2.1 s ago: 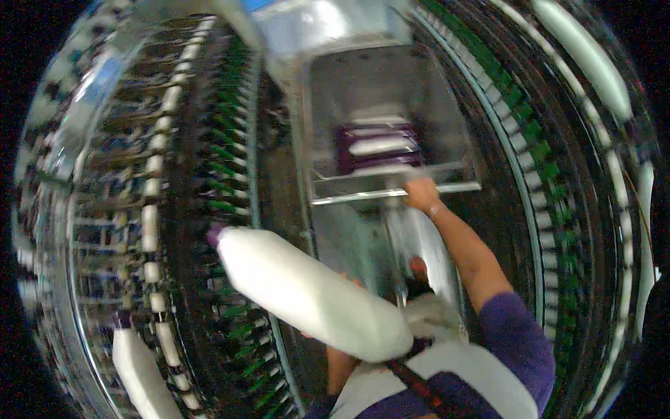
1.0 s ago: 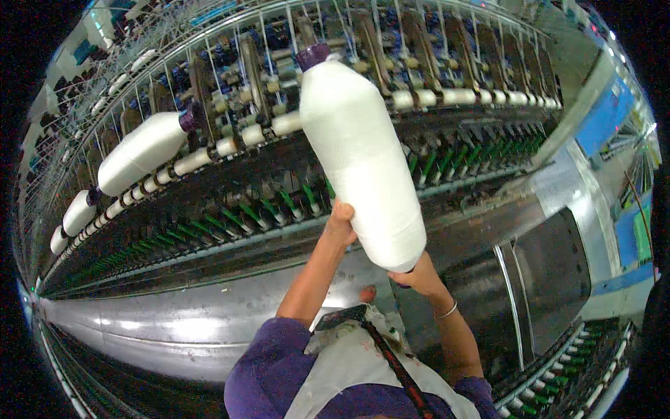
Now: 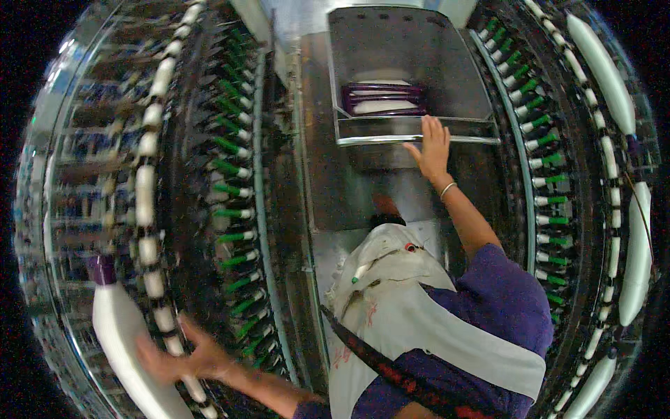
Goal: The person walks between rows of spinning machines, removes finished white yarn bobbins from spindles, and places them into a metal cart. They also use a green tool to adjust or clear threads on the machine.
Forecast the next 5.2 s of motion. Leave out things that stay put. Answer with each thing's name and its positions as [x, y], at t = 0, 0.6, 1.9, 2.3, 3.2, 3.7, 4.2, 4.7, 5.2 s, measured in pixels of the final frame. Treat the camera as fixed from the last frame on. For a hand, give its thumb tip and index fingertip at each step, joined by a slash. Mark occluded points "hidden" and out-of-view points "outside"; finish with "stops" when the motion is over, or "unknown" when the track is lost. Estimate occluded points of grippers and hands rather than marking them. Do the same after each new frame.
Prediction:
metal cart: [406, 82] [397, 85] [408, 62] [408, 62] [408, 62] [370, 97] [351, 106] [352, 92] [413, 73]
large white bobbin with purple core: [131, 351] hidden hidden [154, 360] stops
large white bobbin with purple core: [385, 106] [384, 113] [413, 86] [337, 114] [123, 125] [138, 109] stops
left hand: [177, 312]/[139, 333] [422, 152]/[410, 142] [411, 110]/[393, 100] [350, 100]/[344, 92] [139, 107]/[106, 74] [361, 165]/[355, 177] [384, 241]/[386, 243] [363, 227]/[357, 229] [387, 138]/[390, 101]
right hand: [404, 143]/[423, 115] [417, 111]/[421, 114] [470, 100]/[462, 91] [441, 90]/[411, 70] [300, 96]/[290, 72] [376, 149]/[363, 121] [363, 133]/[350, 117] [378, 113]/[371, 99] [449, 143]/[444, 116]

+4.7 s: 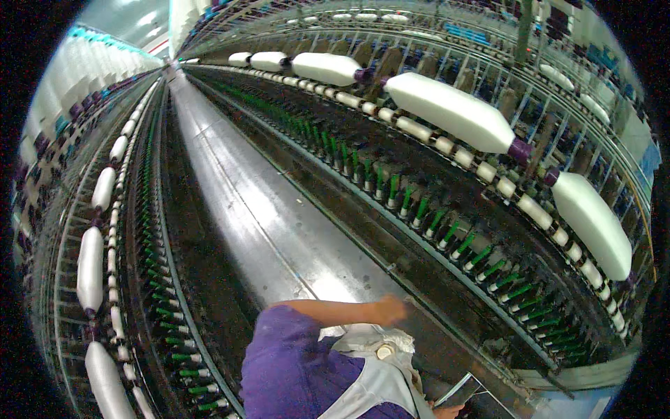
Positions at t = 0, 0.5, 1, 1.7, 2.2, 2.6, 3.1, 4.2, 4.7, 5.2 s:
metal cart: [476, 401] outside outside outside outside outside hidden hidden hidden hidden
empty purple tube: [474, 411] [474, 411] [474, 411] [474, 411] [474, 411] [474, 411] [474, 411] [474, 411] outside hidden
left hand: [390, 324]/[393, 319] [428, 394]/[449, 417] [432, 398]/[445, 415] outside outside outside outside unknown
right hand: [445, 406]/[458, 410] outside outside outside outside outside outside outside outside unknown

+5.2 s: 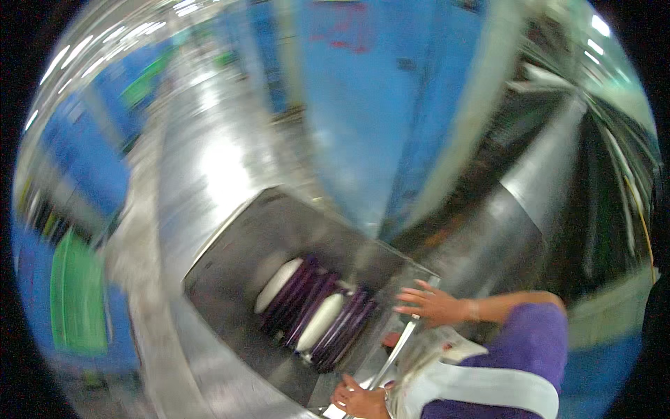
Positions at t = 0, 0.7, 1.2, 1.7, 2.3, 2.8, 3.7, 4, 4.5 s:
metal cart: [304, 299] [218, 232] [186, 180] [186, 135] [192, 103] [196, 95] [210, 86] [223, 81] hidden
left hand: [370, 387]/[346, 377] [239, 319]/[220, 303] [168, 248]/[163, 232] [161, 180]/[161, 168] [171, 132]/[173, 123] [176, 121]/[178, 112] [211, 106]/[212, 94] [214, 99]/[212, 91] [269, 94]/[268, 93]
right hand: [422, 327]/[395, 308] [285, 254]/[266, 241] [218, 216]/[210, 200] [204, 159]/[200, 147] [210, 122]/[209, 112] [211, 111]/[211, 103] [228, 108]/[235, 102] [281, 138]/[286, 138] [321, 134]/[322, 136]

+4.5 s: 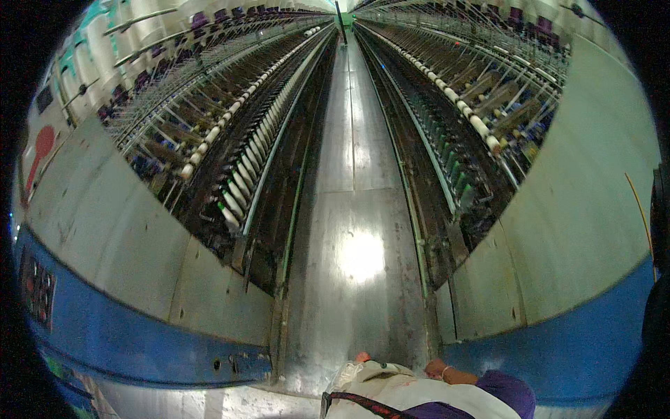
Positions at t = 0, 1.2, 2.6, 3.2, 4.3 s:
left hand: [295, 417]/[283, 414] [334, 159]/[334, 165] [354, 80]/[357, 80] [366, 75]/[371, 75] [367, 73]/[371, 74]
right hand: [423, 371]/[425, 368] [383, 181]/[384, 182] [381, 72]/[382, 74] [420, 42]/[422, 41] [401, 45]/[403, 45]

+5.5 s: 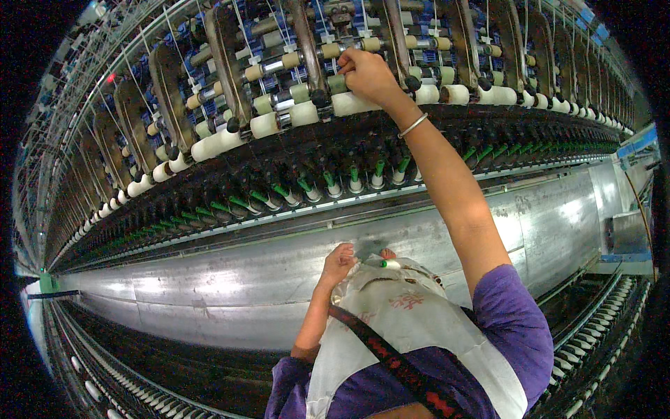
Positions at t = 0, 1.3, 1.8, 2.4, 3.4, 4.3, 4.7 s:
left hand: [356, 261]/[352, 247] [363, 258]/[361, 242] [368, 259]/[366, 243] [362, 261]/[357, 246] stops
right hand: [352, 71]/[344, 63] [435, 90]/[445, 52] [537, 105]/[526, 75] [342, 71]/[323, 67] [342, 68]/[335, 66] [344, 69]/[339, 61] [418, 219]/[417, 209]

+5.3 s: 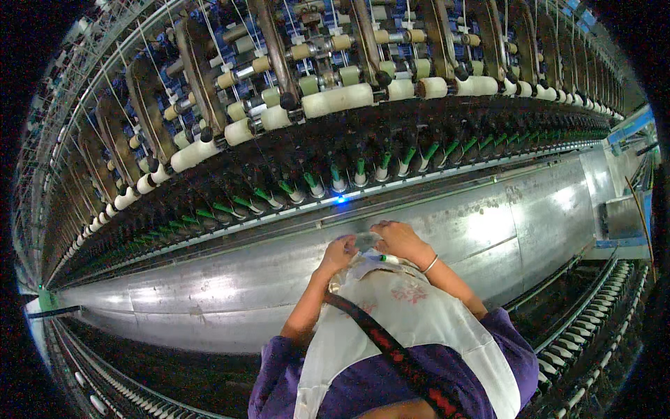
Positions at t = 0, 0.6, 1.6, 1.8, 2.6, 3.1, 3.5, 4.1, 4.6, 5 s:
small green bobbin with white yarn: [337, 177] [336, 175] [313, 232] [315, 234] [322, 265] [317, 263] [309, 255] [219, 273] [241, 261] [325, 180]
left hand: [357, 248]/[354, 237] [337, 170]/[325, 158] [257, 217]/[275, 248] [267, 219]/[280, 249] [297, 243]/[308, 241] [322, 264]/[317, 266] [314, 260]/[309, 247] [220, 266]/[219, 267] [241, 255]/[239, 254] [330, 184]/[325, 176]
right hand: [380, 244]/[375, 231] [379, 251]/[383, 242] [352, 233]/[349, 216] [334, 245]/[329, 226] [340, 241]/[338, 243] [427, 154]/[419, 153] [466, 142]/[466, 142] [350, 205]/[348, 180] [352, 194]/[347, 187] [403, 190]/[403, 189]

